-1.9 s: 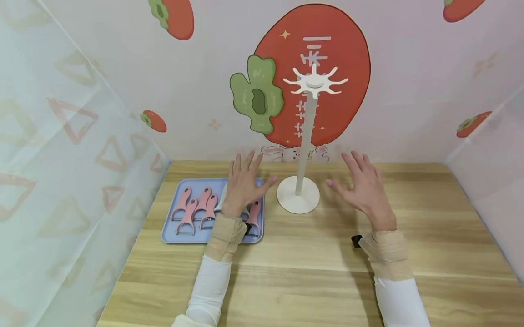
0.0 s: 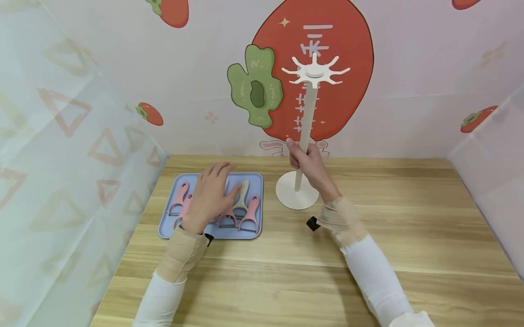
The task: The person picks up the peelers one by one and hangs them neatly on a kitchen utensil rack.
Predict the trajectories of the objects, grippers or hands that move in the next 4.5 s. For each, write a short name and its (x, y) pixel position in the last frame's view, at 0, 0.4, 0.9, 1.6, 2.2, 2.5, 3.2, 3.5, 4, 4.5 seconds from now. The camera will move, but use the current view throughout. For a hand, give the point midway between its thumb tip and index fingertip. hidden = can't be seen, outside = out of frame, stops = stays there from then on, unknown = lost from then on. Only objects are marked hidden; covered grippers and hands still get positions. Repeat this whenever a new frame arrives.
pink peeler: (184, 208) (184, 208) (184, 208) (187, 205) (188, 205) (188, 203) (194, 195) (203, 190) (223, 176) (254, 175)
left hand: (232, 176) (213, 182) (179, 188) (180, 213) (181, 215) (180, 213) (187, 203) (197, 198) (220, 184) (250, 184)

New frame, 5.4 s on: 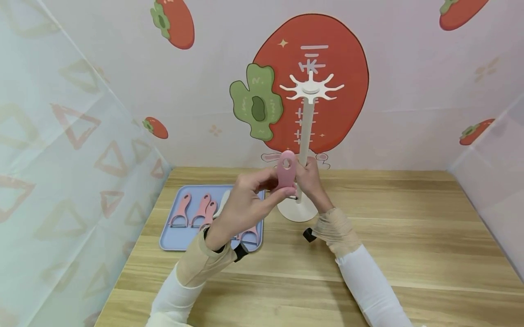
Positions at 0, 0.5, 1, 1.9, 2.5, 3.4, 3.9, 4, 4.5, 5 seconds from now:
pink peeler: (287, 176) (311, 153) (310, 124) stops
left hand: (289, 190) (310, 169) (309, 139) (307, 135) (301, 132) (265, 135) (250, 147) (247, 148) (224, 157) (195, 178)

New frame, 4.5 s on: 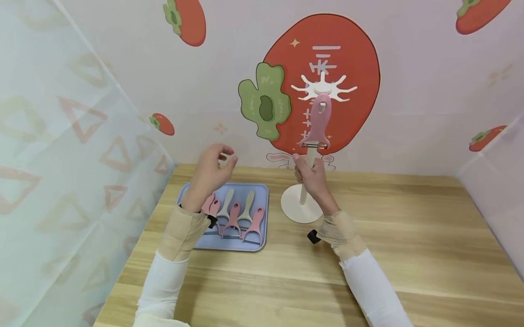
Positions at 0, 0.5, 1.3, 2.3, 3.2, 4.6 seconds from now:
pink peeler: (187, 209) (187, 209) (189, 203) (189, 205) (203, 187) (251, 153)
left hand: (231, 156) (200, 176) (182, 203) (178, 214) (197, 189) (244, 157)

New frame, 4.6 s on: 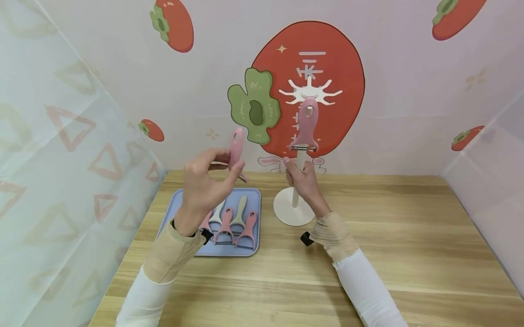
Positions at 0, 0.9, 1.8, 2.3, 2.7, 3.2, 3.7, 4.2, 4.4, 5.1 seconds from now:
pink peeler: (236, 154) (254, 130) (276, 121) (281, 119) (283, 121) (287, 123) stops
left hand: (234, 162) (252, 138) (274, 126) (276, 125) (278, 125) (283, 126) (280, 125) (258, 133) (249, 138) (210, 160)

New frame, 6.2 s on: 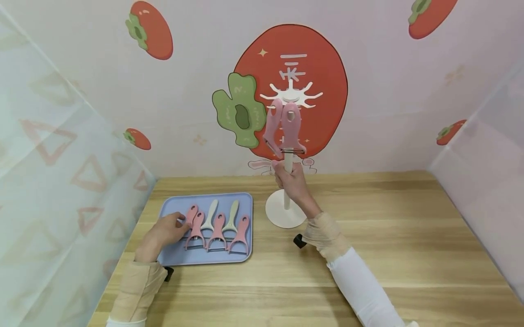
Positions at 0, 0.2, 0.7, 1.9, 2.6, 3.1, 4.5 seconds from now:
pink peeler: (190, 218) (190, 218) (189, 218) (186, 218) (180, 207) (192, 198) (222, 146)
left hand: (181, 223) (182, 224) (181, 222) (179, 227) (175, 213) (189, 196) (220, 143)

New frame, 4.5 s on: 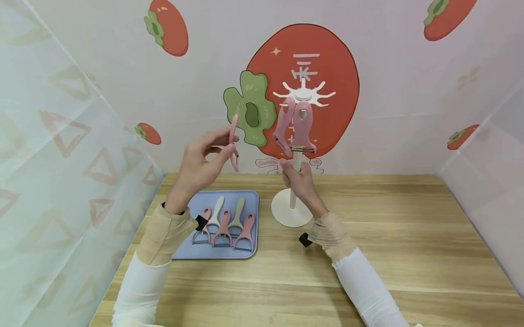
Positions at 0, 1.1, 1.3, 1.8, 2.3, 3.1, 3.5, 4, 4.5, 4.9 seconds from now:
pink peeler: (232, 143) (262, 113) (266, 113) (272, 110) (274, 112) (276, 118) stops
left hand: (231, 139) (259, 112) (263, 111) (269, 110) (272, 111) (272, 117) (265, 123) (248, 142) (228, 162) (215, 178)

